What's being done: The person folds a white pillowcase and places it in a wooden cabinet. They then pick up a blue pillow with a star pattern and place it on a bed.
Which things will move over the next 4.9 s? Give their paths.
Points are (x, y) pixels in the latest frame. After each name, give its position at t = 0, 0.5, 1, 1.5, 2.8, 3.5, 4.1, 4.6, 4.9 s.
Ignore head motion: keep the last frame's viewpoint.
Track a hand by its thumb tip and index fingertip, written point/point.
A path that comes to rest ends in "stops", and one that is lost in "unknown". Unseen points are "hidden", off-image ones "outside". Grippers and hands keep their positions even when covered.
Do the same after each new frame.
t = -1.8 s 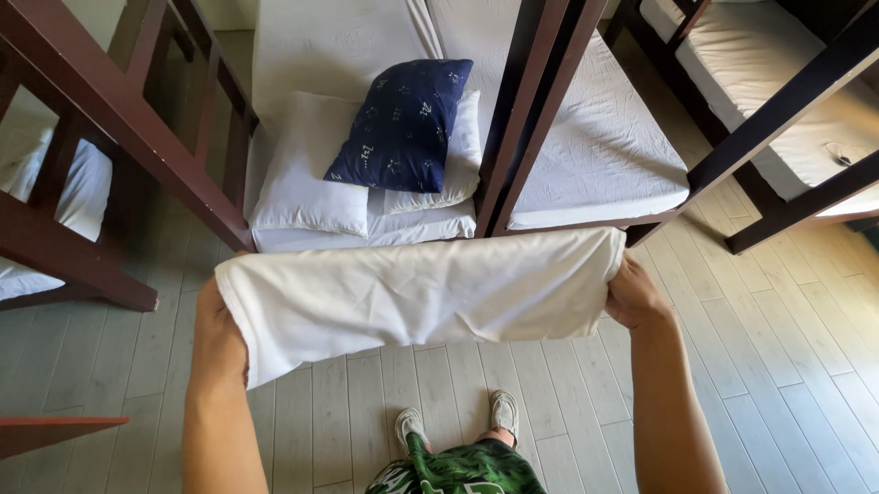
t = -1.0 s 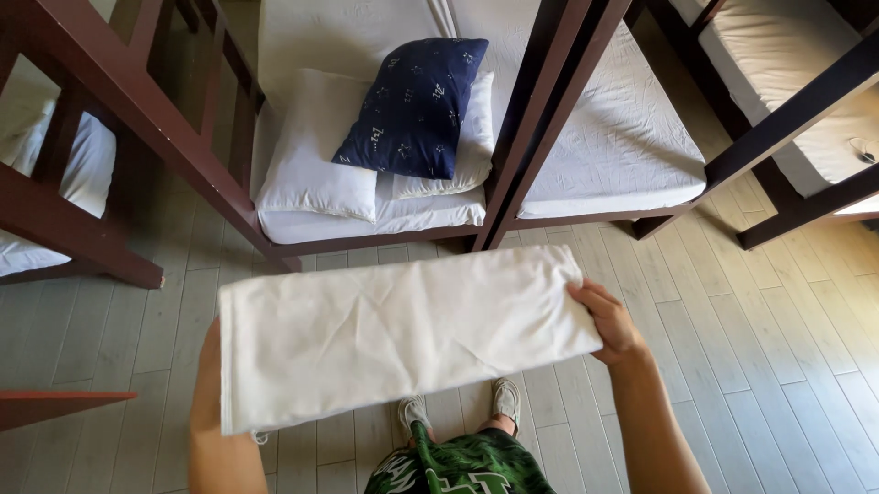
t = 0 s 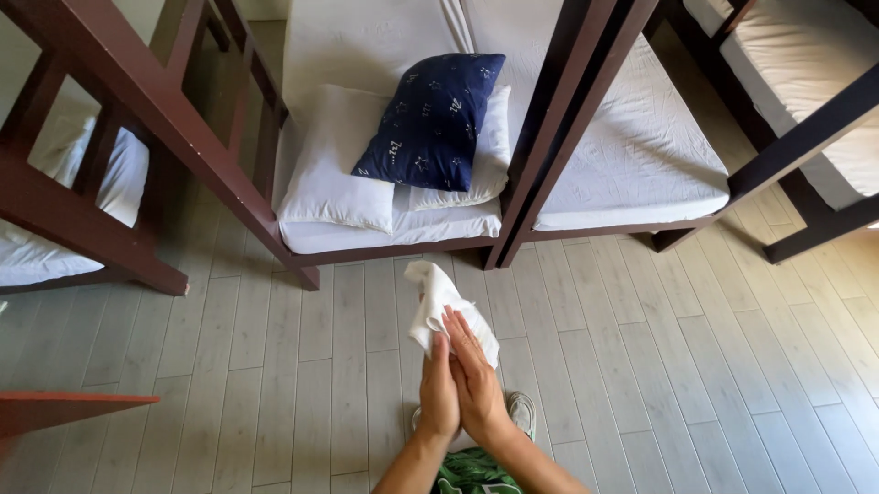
white pillowcase: (448, 313) (452, 333) (448, 302) (423, 324) (436, 355) (410, 366) (459, 324) (459, 362) (459, 340)
left hand: (430, 339)/(450, 318) (393, 340)/(420, 322) (429, 325)/(442, 311) (386, 317)/(407, 298) (381, 355)/(396, 346) (344, 335)/(339, 316) (415, 345)/(445, 335) (429, 361)/(425, 341) (436, 363)/(437, 352)
right hand: (454, 360)/(445, 318) (522, 314)/(517, 295) (455, 365)/(446, 325) (504, 355)/(495, 352) (514, 370)/(514, 327) (459, 380)/(450, 371) (483, 348)/(477, 335) (540, 321)/(482, 330) (492, 311)/(482, 294)

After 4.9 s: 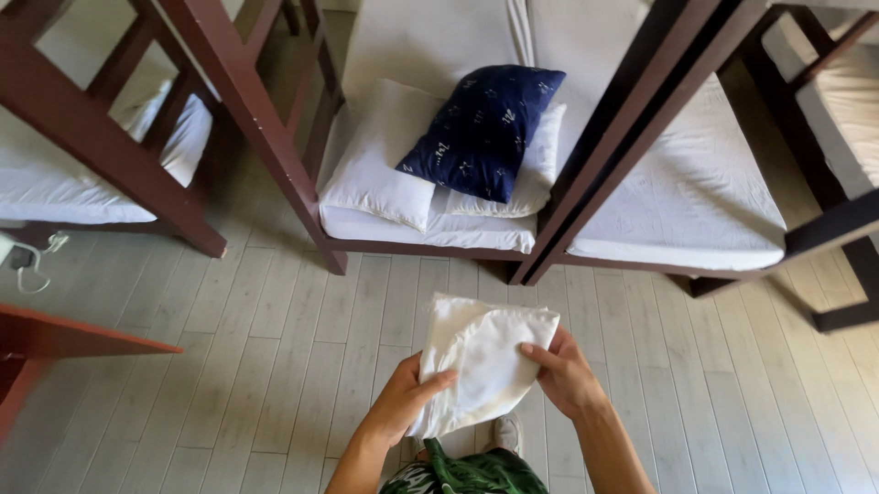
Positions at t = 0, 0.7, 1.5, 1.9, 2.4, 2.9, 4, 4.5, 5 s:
white pillowcase: (483, 361) (495, 351) outside outside outside outside outside outside outside
left hand: (455, 377)/(459, 364) (480, 388)/(473, 368) outside outside outside outside outside outside outside
right hand: (525, 344)/(520, 323) (533, 325)/(518, 312) outside outside outside outside outside outside outside

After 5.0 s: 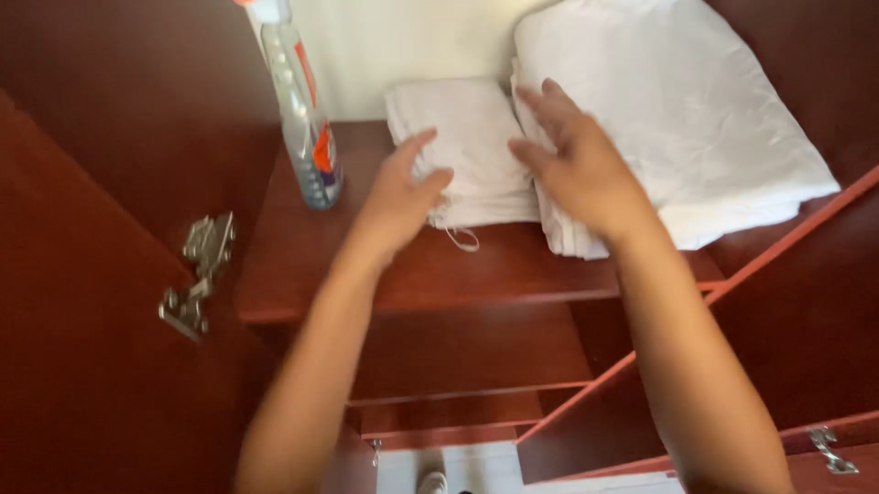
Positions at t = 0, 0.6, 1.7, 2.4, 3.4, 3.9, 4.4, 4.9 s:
white pillowcase: (463, 140) (446, 136) (524, 81) (455, 130) (469, 157) (467, 150) (478, 146) (453, 137)
stack of small folded white pillowcases: (481, 209) (481, 209) (481, 209) (481, 209) (481, 209) (481, 209) (481, 209) (442, 189)
left hand: (441, 169)/(431, 129) (438, 118)/(407, 99) (436, 136)/(426, 106) (416, 116)/(393, 52) (503, 133)/(505, 105) (508, 152)/(494, 108) (504, 165)/(481, 107) (497, 227)/(492, 154)
right hand: (520, 149)/(528, 85) (470, 205)/(464, 156) (526, 58)/(526, 48) (469, 174)/(447, 129) (450, 215)/(453, 172) (446, 247)/(443, 183) (504, 264)/(497, 227) (621, 271)/(632, 252)

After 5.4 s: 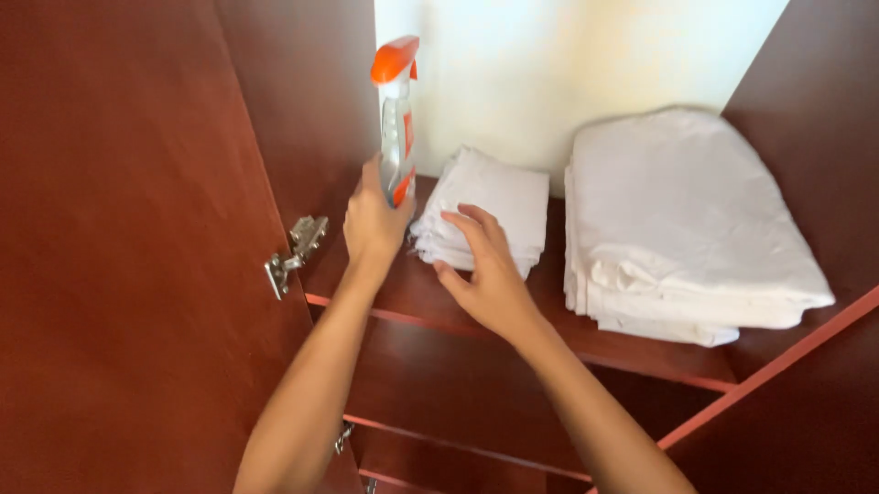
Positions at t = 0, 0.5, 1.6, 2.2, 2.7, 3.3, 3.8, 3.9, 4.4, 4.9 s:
white pillowcase: (488, 199) (488, 199) (488, 199) (484, 173) (443, 155) (443, 155) (443, 155) (443, 155) (443, 155) (429, 155)
stack of small folded white pillowcases: (474, 251) (474, 251) (474, 251) (454, 224) (423, 199) (423, 199) (423, 199) (423, 199) (423, 199) (431, 209)
spray bottle with orange nozzle: (397, 137) outside hidden hidden hidden hidden hidden hidden hidden hidden
large folded white sheet: (687, 213) (687, 213) (687, 213) (687, 213) (687, 213) (691, 191) (639, 127) (639, 129) (543, 186) (558, 182)
left hand: (410, 187)/(377, 151) (311, 59)/outside unknown
right hand: (440, 267)/(450, 214) (350, 113)/outside (399, 69)/outside (659, 284)/(688, 255) (681, 342)/(752, 318) (749, 293)/(731, 253) (699, 173)/(634, 163) (677, 148)/(619, 130) (580, 154)/(543, 132) (568, 182)/(537, 163)

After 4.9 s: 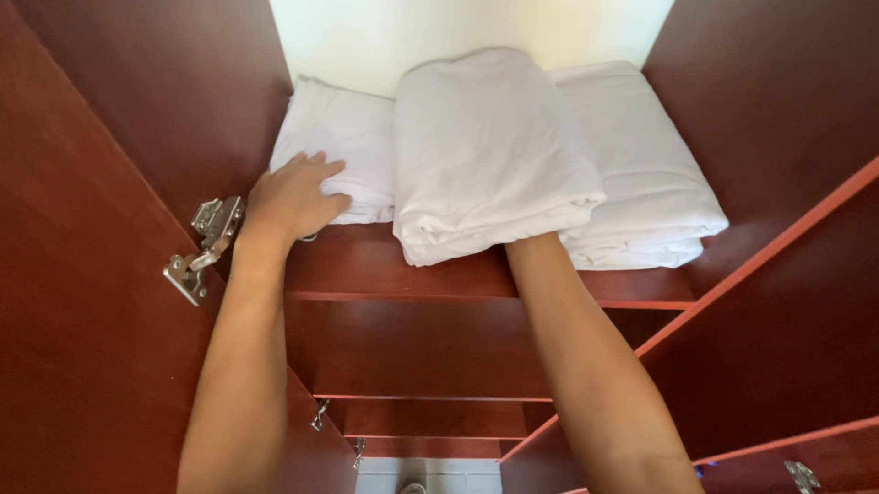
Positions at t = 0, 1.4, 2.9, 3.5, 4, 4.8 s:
white pillowcase: (336, 140) (312, 143) hidden hidden hidden hidden
stack of small folded white pillowcases: (350, 206) (302, 216) hidden hidden hidden hidden
large folded white sheet: (492, 151) (471, 185) (471, 185) hidden hidden hidden
left hand: (341, 200)/(340, 160) (411, 147)/(383, 120) (663, 178)/(668, 147) outside outside outside
right hand: (498, 156)/(461, 135) (468, 189)/(483, 151) (628, 267)/(660, 219) outside outside outside

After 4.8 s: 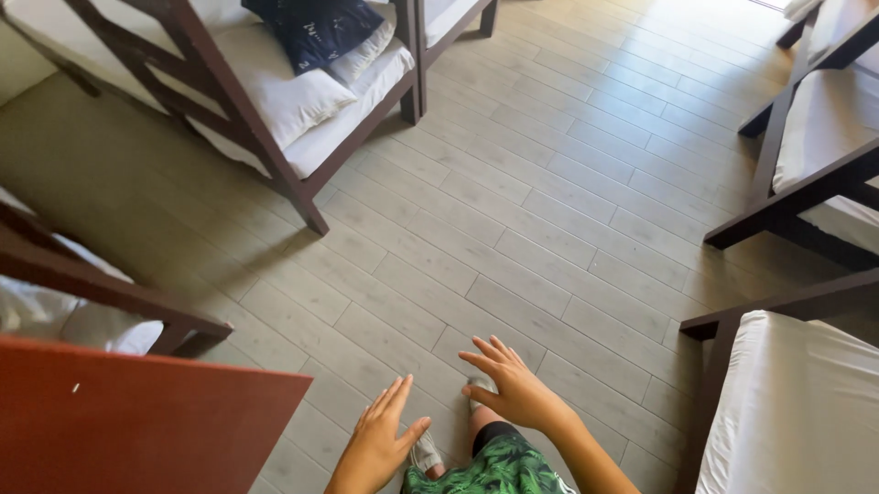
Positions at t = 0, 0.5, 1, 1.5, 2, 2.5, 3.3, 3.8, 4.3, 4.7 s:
blue star-patterned pillow: (316, 25) (316, 25) (316, 25) (316, 25) (316, 25) (316, 25) (274, 62) (433, 221) (424, 136) (461, 207)
left hand: (428, 421)/(406, 376) (445, 297)/(430, 267) (424, 221)/(412, 202) (413, 186)/(406, 166) (405, 169)/(403, 167) (355, 187)/(360, 209) (291, 128)/(254, 118) (490, 196)/(437, 204) (404, 294)/(380, 309) (404, 246)/(369, 254)
right hand: (466, 393)/(460, 355) (476, 270)/(474, 249) (457, 191)/(455, 176) (435, 184)/(437, 169) (444, 174)/(444, 162) (455, 166)/(451, 157) (470, 134)/(465, 138) (454, 182)/(463, 207) (475, 128)/(468, 132) (477, 187)/(468, 175)

